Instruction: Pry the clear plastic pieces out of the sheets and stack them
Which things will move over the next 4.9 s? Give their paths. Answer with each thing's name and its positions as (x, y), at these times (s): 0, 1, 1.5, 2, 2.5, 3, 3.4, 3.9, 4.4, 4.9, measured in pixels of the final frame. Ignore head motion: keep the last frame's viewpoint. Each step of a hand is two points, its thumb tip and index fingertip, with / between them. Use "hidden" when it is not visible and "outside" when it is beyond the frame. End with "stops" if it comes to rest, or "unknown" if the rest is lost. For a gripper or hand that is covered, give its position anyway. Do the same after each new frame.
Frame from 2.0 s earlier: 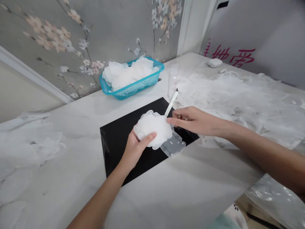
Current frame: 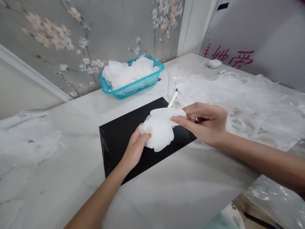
stack of translucent white plastic pieces: (159, 132) (155, 131) (142, 125) (144, 126) (153, 132) (152, 131) (152, 133) (155, 131) stops
translucent scalloped plastic piece: (167, 116) (165, 127) (164, 130) (169, 112) (171, 108) (171, 111) (160, 116) (157, 126) hidden hidden
left hand: (150, 133)/(152, 128) (158, 134)/(153, 124) (145, 126)/(140, 117) (146, 127)/(143, 118) (155, 133)/(151, 127) (154, 132)/(151, 125) (153, 132)/(150, 125) (149, 130)/(151, 125) (150, 130)/(151, 124) (145, 127)/(150, 121)
right hand: (172, 118)/(182, 122) (165, 130)/(169, 128) (168, 139)/(161, 129) (177, 99)/(181, 110) (187, 97)/(179, 104) (179, 114)/(181, 113) (174, 125)/(172, 121) (165, 136)/(157, 126) (164, 122)/(169, 122) (164, 123)/(170, 121)

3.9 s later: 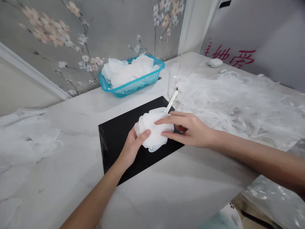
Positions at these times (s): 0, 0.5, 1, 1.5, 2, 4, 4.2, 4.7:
stack of translucent white plastic pieces: (154, 130) (154, 131) (155, 130) (155, 133) (145, 127) hidden hidden hidden
pale green craft knife: (172, 101) (172, 101) (172, 101) (172, 101) (172, 101) (174, 110) (174, 109) (172, 112)
left hand: (149, 128)/(151, 123) (149, 129)/(150, 123) (145, 126)/(150, 120) (146, 128)/(151, 123) (145, 125)/(139, 119) (12, 183)/outside (22, 166)/(18, 164) outside
right hand: (165, 135)/(157, 125) (164, 121)/(169, 121) (164, 122)/(170, 120) (165, 124)/(172, 123) (163, 135)/(172, 138) (170, 119)/(172, 114) (171, 119)/(170, 117) (175, 118)/(173, 116)

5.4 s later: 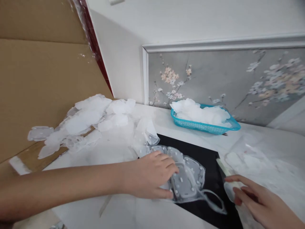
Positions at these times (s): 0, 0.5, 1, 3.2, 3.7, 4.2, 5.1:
pale green craft knife: (230, 178) (249, 168) (236, 180) hidden hidden (280, 214) (271, 172)
translucent die-cut plastic sheet: (173, 169) (169, 166) (150, 150) (202, 80) (193, 145) (186, 176) (178, 185)
left hand: (176, 200)/(178, 178) (148, 157)/(151, 158) (162, 131)/(156, 126) (155, 44)/(148, 45) (142, 118)/(139, 119) (126, 175)/(147, 178) (163, 205)/(162, 196)
right hand: (233, 186)/(225, 182) (242, 182)/(237, 172) (227, 172)/(223, 182) unknown

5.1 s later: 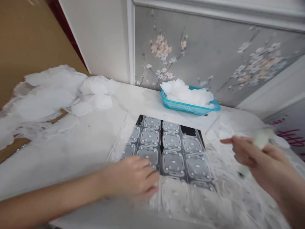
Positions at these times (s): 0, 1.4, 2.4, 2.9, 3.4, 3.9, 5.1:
pale green craft knife: (257, 145) (166, 123) (167, 140) (173, 127) (162, 132) (206, 112) (172, 116)
translucent die-cut plastic sheet: (167, 162) (157, 166) stops
translucent scalloped plastic piece: (152, 123) (152, 123) (152, 123) (153, 121) (153, 123) (194, 101) (165, 97)
left hand: (157, 184)/(154, 176) (152, 144)/(155, 133) (152, 145)/(155, 134) (153, 145)/(155, 132) (153, 145)/(149, 127) (153, 145)/(150, 128) (155, 148)/(153, 130)
right hand: (236, 126)/(226, 131) (152, 126)/(157, 127) (153, 129)/(150, 129) (157, 122)/(153, 120) (153, 126)/(150, 120) (193, 99)/(192, 104) (165, 110)/(165, 102)

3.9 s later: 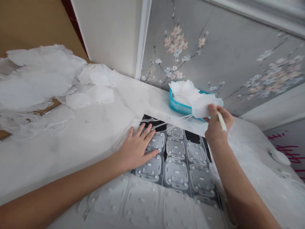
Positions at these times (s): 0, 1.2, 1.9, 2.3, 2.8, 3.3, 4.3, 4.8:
pale green craft knife: (221, 121) (183, 121) (186, 128) (177, 148) (177, 152) (182, 148) (179, 160) hidden
translucent scalloped plastic piece: (205, 106) (175, 97) hidden hidden hidden hidden hidden hidden
translucent scalloped plastic piece: (156, 141) (156, 141) (156, 141) (156, 141) (156, 141) (156, 141) (149, 135) hidden
left hand: (158, 150)/(154, 130) (161, 154)/(158, 134) (137, 153)/(141, 124) (151, 158)/(150, 124) (151, 156)/(150, 126) (152, 157)/(148, 125) (151, 156)/(147, 118) (152, 156)/(144, 121)
right hand: (208, 105)/(204, 110) (176, 113)/(177, 104) (156, 131)/(156, 128) (152, 148)/(152, 148) (152, 149)/(150, 150) (158, 148)/(156, 150) (158, 137)/(153, 133) unknown

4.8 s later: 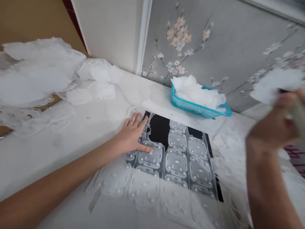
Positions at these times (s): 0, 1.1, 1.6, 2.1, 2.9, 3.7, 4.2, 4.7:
pale green craft knife: hidden (179, 173) (203, 228) (246, 203) (176, 148) (186, 157) (176, 164) (179, 165)
translucent die-cut plastic sheet: (161, 169) (157, 171) (164, 168) (170, 172) (162, 171) stops
translucent scalloped plastic piece: hidden hidden (140, 131) (147, 138) (144, 139) (144, 139) (144, 139) (143, 134)
left hand: (154, 151)/(146, 117) (127, 152)/(140, 122) (141, 154)/(143, 122) (147, 161)/(148, 127) unknown

